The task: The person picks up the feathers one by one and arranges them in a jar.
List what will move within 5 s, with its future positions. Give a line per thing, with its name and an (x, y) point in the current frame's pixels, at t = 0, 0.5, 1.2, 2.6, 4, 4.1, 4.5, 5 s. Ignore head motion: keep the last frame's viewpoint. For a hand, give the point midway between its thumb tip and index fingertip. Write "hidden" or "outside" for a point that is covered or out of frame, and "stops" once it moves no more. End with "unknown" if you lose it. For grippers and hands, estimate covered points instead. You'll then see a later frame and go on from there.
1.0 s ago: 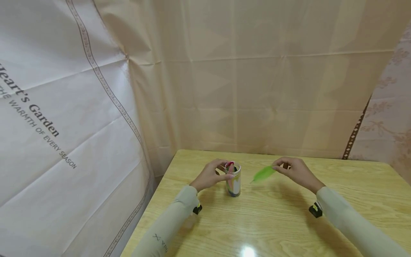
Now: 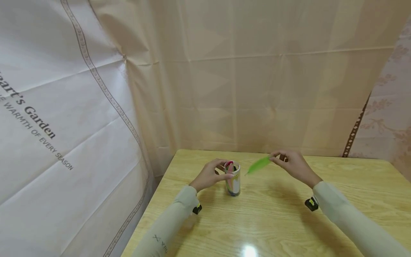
green feather: (258, 166) (256, 161) (254, 158) (238, 164) (231, 175) (231, 176) (231, 177) (230, 179)
right hand: (270, 159) (269, 156) (266, 151) (250, 158) (240, 165) (239, 166) (237, 168) (234, 167)

